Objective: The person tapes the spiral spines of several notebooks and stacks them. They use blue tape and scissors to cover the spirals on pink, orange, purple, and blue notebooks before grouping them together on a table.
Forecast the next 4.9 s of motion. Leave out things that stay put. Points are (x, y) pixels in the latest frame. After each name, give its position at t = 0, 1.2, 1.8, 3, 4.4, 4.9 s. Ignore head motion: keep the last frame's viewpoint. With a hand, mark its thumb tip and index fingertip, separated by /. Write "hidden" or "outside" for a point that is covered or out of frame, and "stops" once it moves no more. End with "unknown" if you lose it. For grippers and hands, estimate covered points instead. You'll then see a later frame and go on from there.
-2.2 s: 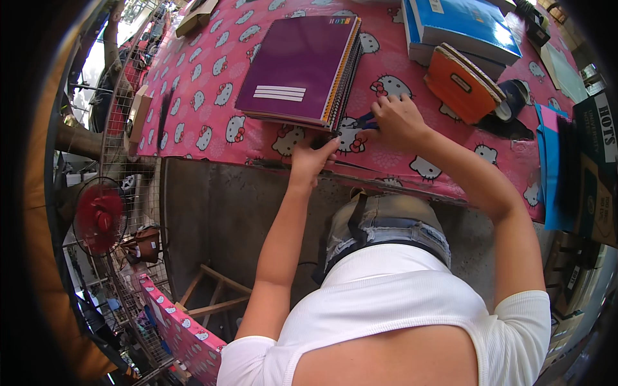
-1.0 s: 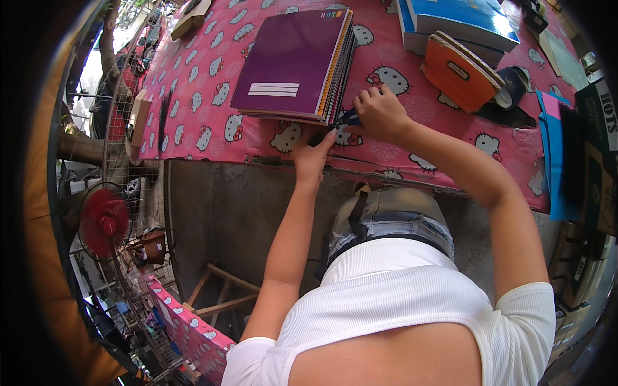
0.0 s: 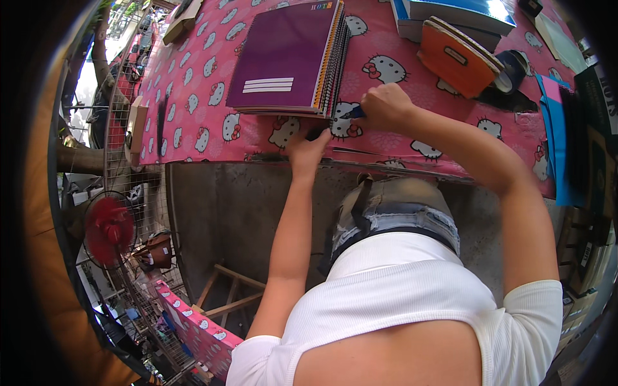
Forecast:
blue-handled cutting pliers: (351, 114) (436, 122) (440, 126) (428, 128) (356, 104) (347, 107)
bunch of black coil offcuts: (315, 132) outside hidden hidden hidden hidden
left hand: (328, 130)/(322, 125) outside outside outside (340, 68)/(327, 37) (330, 64)/(326, 37)
right hand: (357, 127)/(374, 109) (446, 117)/(421, 126) (446, 123)/(424, 131) (439, 112)/(408, 139) (364, 116)/(362, 93) (345, 116)/(346, 107)

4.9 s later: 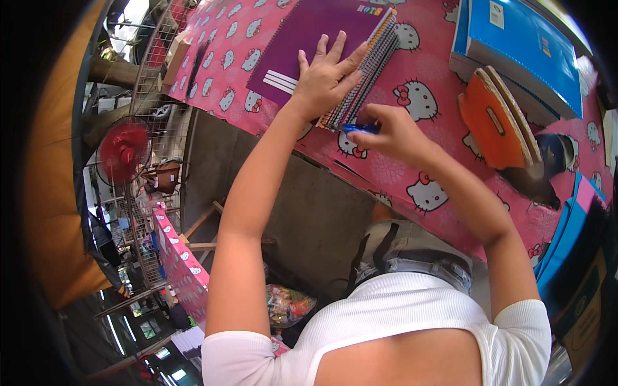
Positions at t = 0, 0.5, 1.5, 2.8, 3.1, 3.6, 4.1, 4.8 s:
left hand: (361, 76)/(366, 47) (358, 84)/(361, 45) (354, 94)/(367, 37) unknown
right hand: (352, 139)/(360, 127) (357, 137)/(364, 115) (362, 137)/(369, 112) (358, 141)/(367, 121) (366, 138)/(373, 115) (361, 138)/(366, 116) (370, 137)/(374, 113) (369, 133)/(369, 109)

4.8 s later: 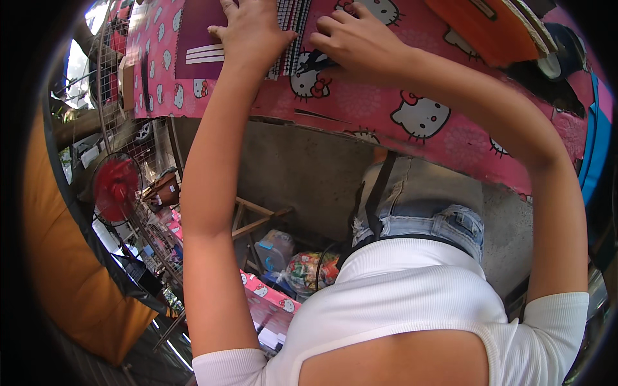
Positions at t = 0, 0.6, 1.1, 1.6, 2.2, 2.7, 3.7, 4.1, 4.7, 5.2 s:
blue-handled cutting pliers: (319, 62) (316, 61) (332, 68) (311, 60) (379, 23) (362, 30) stops
stack of spiral notebooks, purple front and blue back: (217, 27) (217, 27) (217, 27) (217, 27) (217, 27) (198, 15) (142, 60) (85, 37) outside hidden
left hand: (286, 35)/outside (287, 33)/outside (293, 31)/outside (292, 30)/outside (173, 62)/(164, 61) (185, 47)/(193, 45) (137, 53)/(154, 37) (111, 43)/(103, 20) (206, 39)/(184, 19) unknown
right hand: (323, 65)/(311, 38) (324, 68)/(321, 40) (311, 69)/(328, 55) (318, 65)/(319, 40) (358, 59)/(334, 22) (256, 60)/(209, 60) (231, 64)/(205, 51) unknown

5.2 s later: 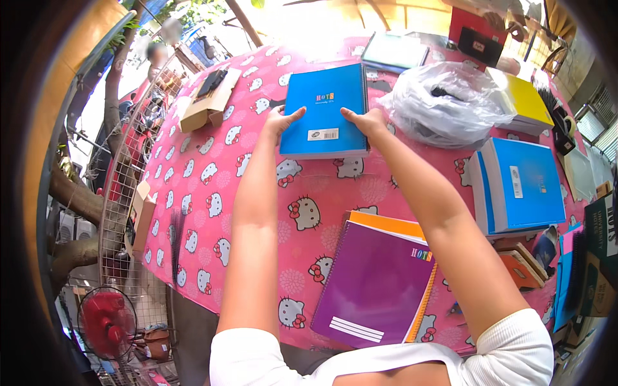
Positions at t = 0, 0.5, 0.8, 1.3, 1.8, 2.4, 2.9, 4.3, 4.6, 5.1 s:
blue-handled cutting pliers: (456, 309) (456, 309) (456, 309) (456, 309) (456, 309) (456, 309) (456, 309) (462, 320) (537, 309) (552, 311)
stack of spiral notebooks, purple front and blue back: (324, 110) (331, 156) stops
stack of spiral notebooks with purple, orange and blue covers: (377, 282) (374, 281) (379, 273) (386, 327) (385, 279) (379, 267) (306, 215) (333, 107) stops
orange and cardboard notebook holder: (521, 265) (521, 265) (521, 265) (521, 265) (521, 265) (521, 265) (521, 265) (521, 265) (526, 277) (503, 296)
left hand: (306, 111)/(286, 111) (330, 279)/(317, 254) (346, 286)/(336, 266) (353, 344)/(314, 319) (349, 290)/(304, 230) (350, 287)/(318, 244) (294, 266)/(265, 230) (499, 190)/(477, 141) (513, 280)/(538, 260) (503, 296)/(514, 275)
right hand: (338, 113)/(357, 121) (433, 282)/(437, 269) (405, 291)/(400, 293) (448, 314)/(424, 315) (423, 296)/(457, 220) (408, 296)/(436, 232) (398, 238)/(457, 177) (449, 319)/(461, 301) (521, 303)/(536, 290) (504, 218)/(498, 207)

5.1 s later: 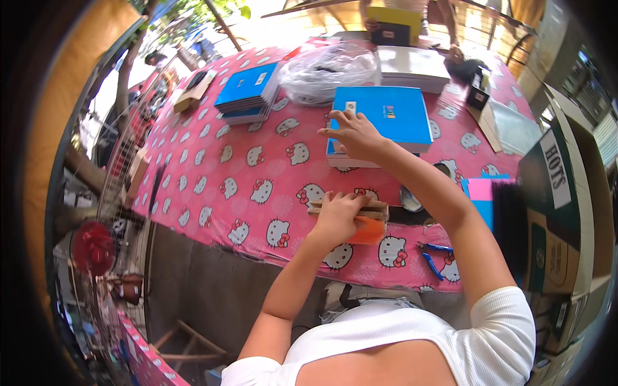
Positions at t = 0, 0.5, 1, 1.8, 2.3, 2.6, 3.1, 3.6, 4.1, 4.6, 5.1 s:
orange and cardboard notebook holder: (359, 221) (369, 223) (364, 220) (389, 241) stops
light blue notebook: (384, 115) (384, 110) (384, 112) (377, 100) (369, 127) (371, 199) (352, 209) stops
black spiral binding coil: hidden hidden hidden hidden hidden hidden hidden (444, 225) (443, 234) (442, 229) (428, 234)
left hand: (357, 220)/(367, 199) (366, 228)/(382, 210) (374, 230)/(385, 207) (337, 98)/(327, 88) (325, 139)/(320, 128) (321, 197)/(307, 173) (398, 228)/(407, 204) (405, 215)/(406, 204) (407, 231)/(408, 222) (409, 228)/(409, 216) (399, 230)/(401, 219)
right hand: (344, 144)/(328, 131) (345, 140)/(329, 131) (346, 135)/(329, 133) (414, 118)/(421, 98) (415, 172)/(429, 152) (401, 227)/(407, 218) (488, 194)/(497, 194) (449, 224)/(449, 210) (432, 238)/(432, 225) (433, 234)/(432, 226) (425, 235)/(431, 224)

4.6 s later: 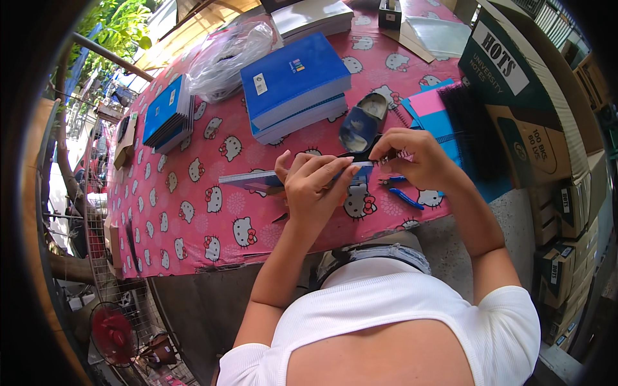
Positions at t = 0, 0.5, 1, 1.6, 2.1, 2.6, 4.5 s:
blue-handled cutting pliers: (400, 190) (400, 190) (400, 190) (400, 190) (400, 190) (400, 190) (349, 201)
light blue notebook: (295, 178) (294, 179) (295, 184) (293, 178) (293, 178) (294, 183) (335, 164)
blue slipper: (364, 123) (364, 123) (366, 122) (427, 135) (356, 136) (364, 108) (326, 131)
black spiral binding coil: (391, 158) (375, 169) (404, 181) (392, 170) (394, 165) (384, 169) (342, 146)
left hand: (354, 170)/(348, 159) (346, 177)/(341, 166) (346, 189)/(338, 173) (346, 179)/(336, 172) (335, 178)/(320, 155) (296, 180)/(277, 170) (297, 162)/(282, 157)
right hand: (383, 167)/(378, 159) (373, 172)/(373, 157) (388, 123)/(372, 108) (391, 149)/(384, 122) (378, 154)/(357, 125) (353, 144)/(337, 122) (358, 218)/(365, 182)

